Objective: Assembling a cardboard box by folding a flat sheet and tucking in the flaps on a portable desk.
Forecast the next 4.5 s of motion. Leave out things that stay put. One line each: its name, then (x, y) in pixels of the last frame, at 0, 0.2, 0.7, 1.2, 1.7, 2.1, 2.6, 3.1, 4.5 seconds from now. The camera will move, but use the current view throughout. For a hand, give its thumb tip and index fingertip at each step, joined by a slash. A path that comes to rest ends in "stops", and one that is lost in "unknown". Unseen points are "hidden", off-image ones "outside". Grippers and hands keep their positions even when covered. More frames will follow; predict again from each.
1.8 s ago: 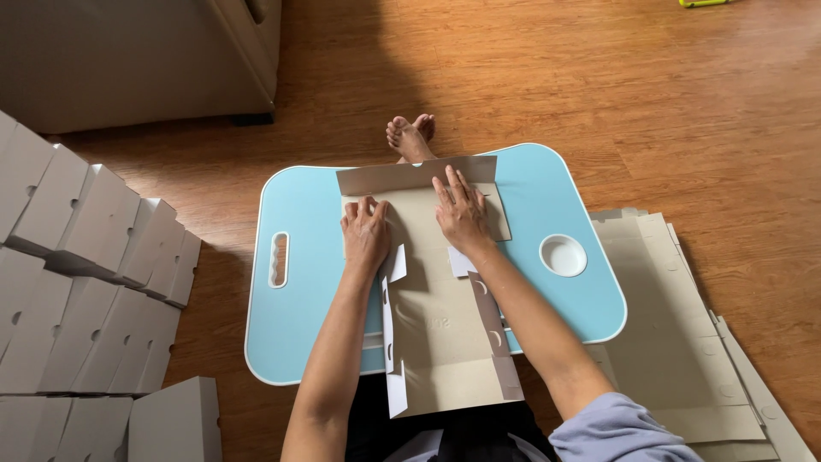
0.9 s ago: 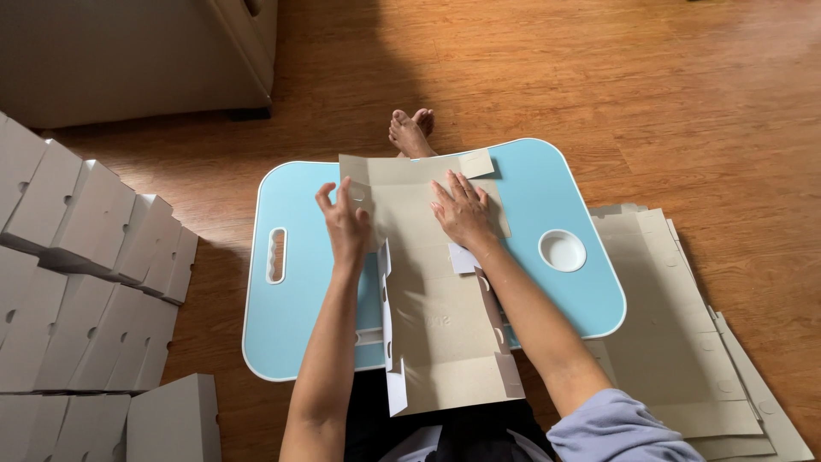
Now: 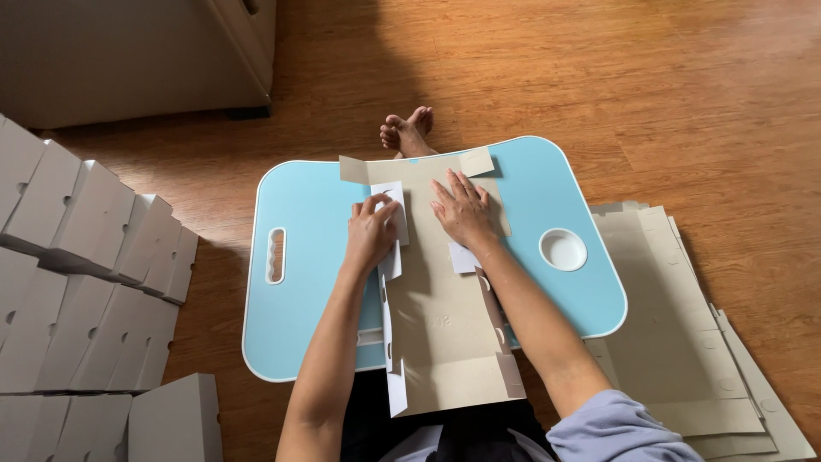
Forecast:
left hand: (392, 223)/(398, 207) (391, 229)/(399, 209) (391, 228)/(397, 208) (387, 227)/(394, 206) (385, 225)/(392, 205) (384, 223)/(392, 205) (396, 227)/(401, 201) (430, 240)/(438, 211) (437, 244)/(445, 220)
right hand: (434, 202)/(432, 183) (435, 203)/(433, 184) (459, 203)/(468, 187) (472, 191)/(471, 171) (452, 197)/(450, 171) (441, 202)/(439, 180) (441, 211)/(432, 196) (445, 214)/(440, 195) (442, 199)/(443, 180)

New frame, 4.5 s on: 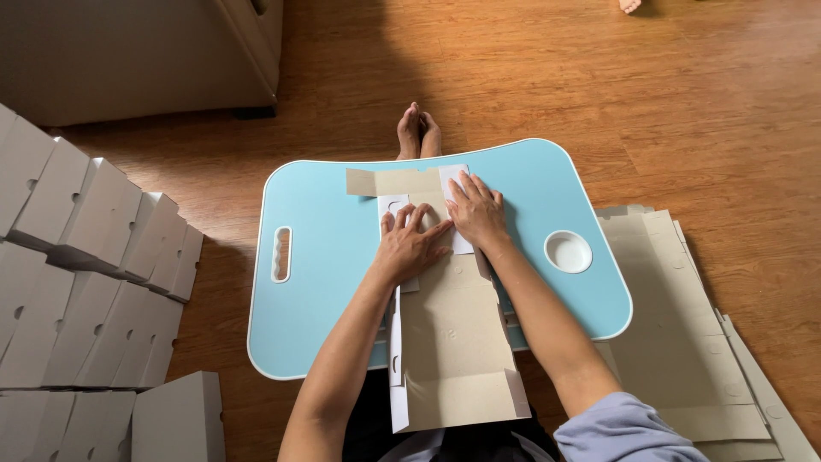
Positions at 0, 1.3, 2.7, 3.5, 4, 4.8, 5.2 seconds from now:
left hand: (443, 246)/(451, 221) (404, 205)/(385, 175) (422, 206)/(401, 187) (409, 204)/(395, 182) stops

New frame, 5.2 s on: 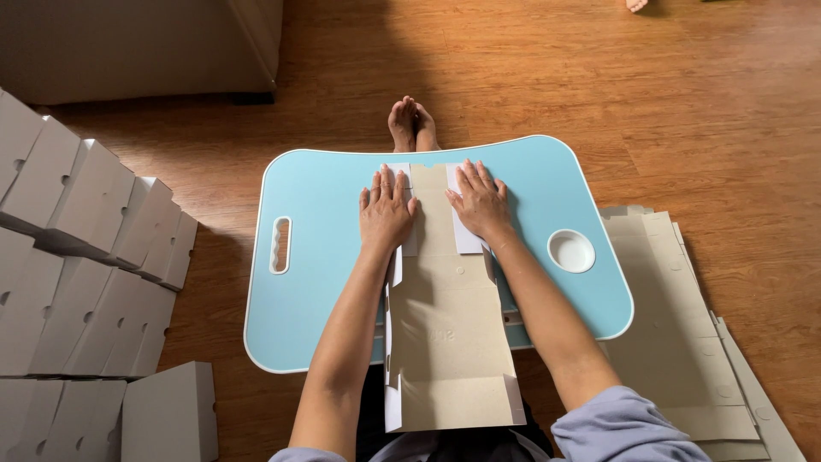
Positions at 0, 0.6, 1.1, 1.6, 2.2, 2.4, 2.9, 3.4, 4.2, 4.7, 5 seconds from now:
cardboard box blank with side flaps: (441, 293) (447, 288) (449, 285) (447, 287) (445, 284) (446, 283) (447, 280) (448, 279) (448, 281) (448, 279) (442, 276)
left hand: (413, 198)/(399, 174) (413, 197)/(397, 171) (412, 196)/(395, 171) (374, 274)/(366, 238) (448, 423)/(438, 342) (415, 407)/(446, 355) (429, 407)/(445, 380) (447, 415)/(438, 370) (458, 436)/(442, 361) (445, 394)/(434, 355) (422, 369)/(410, 333)
right hand: (447, 190)/(457, 170) (481, 203)/(484, 182) (482, 342)/(488, 292) (473, 341)/(484, 296) (471, 341)/(482, 295) (471, 340)/(482, 295) (472, 339)/(483, 294) (473, 338)/(484, 294) (472, 337)/(483, 294) (508, 345)/(499, 293) (526, 368)/(519, 353)

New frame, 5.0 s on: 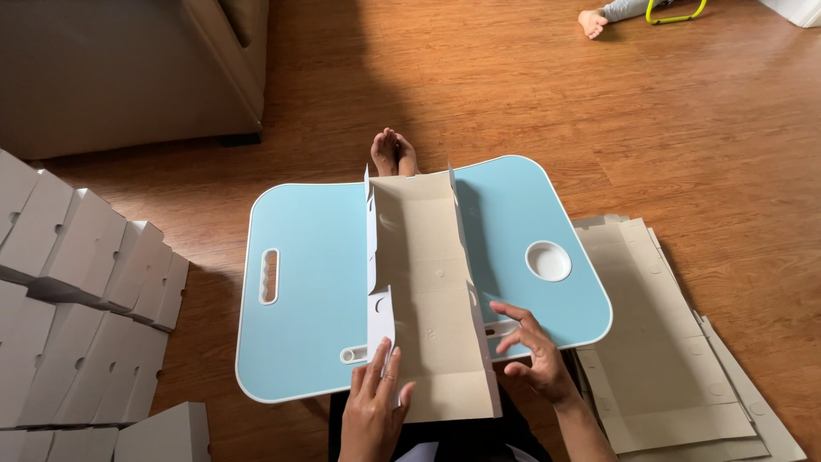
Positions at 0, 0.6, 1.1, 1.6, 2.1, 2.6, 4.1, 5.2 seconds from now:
cardboard box blank with side flaps: (423, 293) (417, 282) (412, 278) (404, 276) (406, 274) (402, 272) (417, 274) (412, 277)
left hand: (410, 386)/(396, 351) (409, 372)/(396, 341) (408, 369)/(395, 341) (407, 367)/(394, 338) (405, 365)/(392, 338) (417, 373)/(391, 333) (366, 371)/(362, 344) (475, 370)/(477, 352)
right hand: (506, 374)/(502, 361) (475, 404)/(478, 368) (481, 391)/(480, 371) (482, 349)/(479, 324) (484, 373)/(480, 328) (481, 374)/(474, 332) (486, 334)/(487, 322) (477, 345)/(469, 337)

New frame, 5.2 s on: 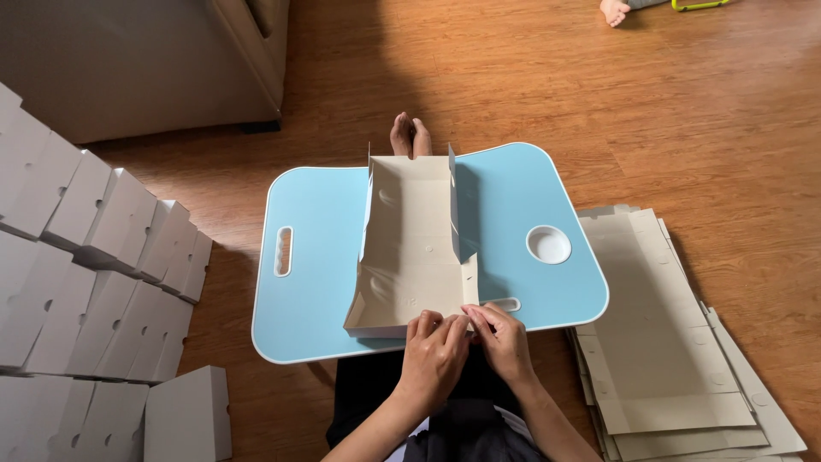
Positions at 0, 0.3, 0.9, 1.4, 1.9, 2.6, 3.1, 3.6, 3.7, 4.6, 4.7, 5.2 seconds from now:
cardboard box blank with side flaps: (410, 250) (414, 247) (413, 235) (414, 233) (416, 231) (413, 235) (410, 234) (410, 233) (410, 233) stops
left hand: (464, 335)/(466, 319) (471, 334)/(463, 327) (455, 316)/(449, 298) (450, 310)/(447, 296) (448, 308)/(446, 293) (444, 312)/(444, 291) (452, 315)/(449, 287) (456, 315)/(453, 287) (457, 315)/(454, 288) (458, 317)/(460, 284) (449, 315)/(456, 282) (353, 292)/(356, 267)
right hand: (469, 316)/(463, 309) (476, 318)/(469, 304) (462, 300)/(462, 281) (461, 298)/(457, 281) (461, 300)/(460, 276) (465, 299)/(463, 302) (463, 300)/(460, 298) (463, 305)/(462, 291) (463, 305)/(460, 292) stops

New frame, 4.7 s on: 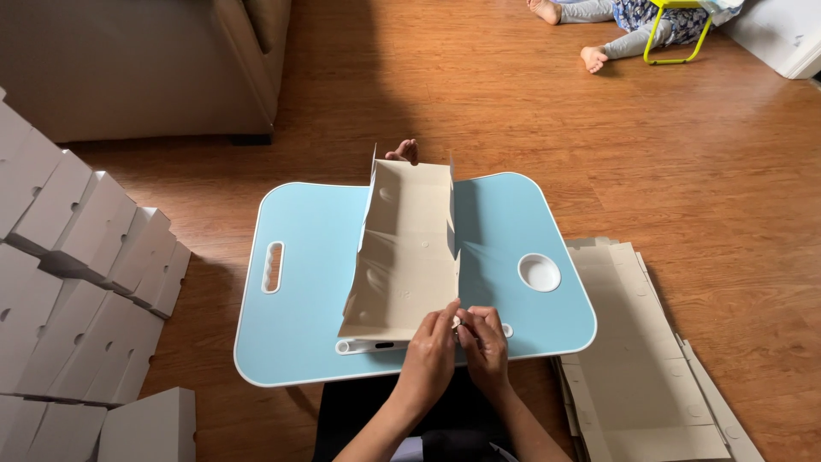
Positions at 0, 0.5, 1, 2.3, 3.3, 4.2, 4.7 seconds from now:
cardboard box blank with side flaps: (407, 250) (404, 251) (416, 255) (442, 239) (439, 239) (419, 253) (418, 247)
left hand: (448, 334)/(456, 301) (352, 307)/(357, 281) (378, 320)/(378, 307) (433, 318)/(427, 295) (426, 324)/(418, 299) (371, 243)/(352, 222) (395, 231)/(372, 207)
right hand: (461, 331)/(457, 314) (459, 330)/(453, 311) (491, 321)/(490, 305) (454, 331)/(456, 304) (433, 334)/(429, 314) (487, 207)/(480, 204) (458, 222)/(457, 217)

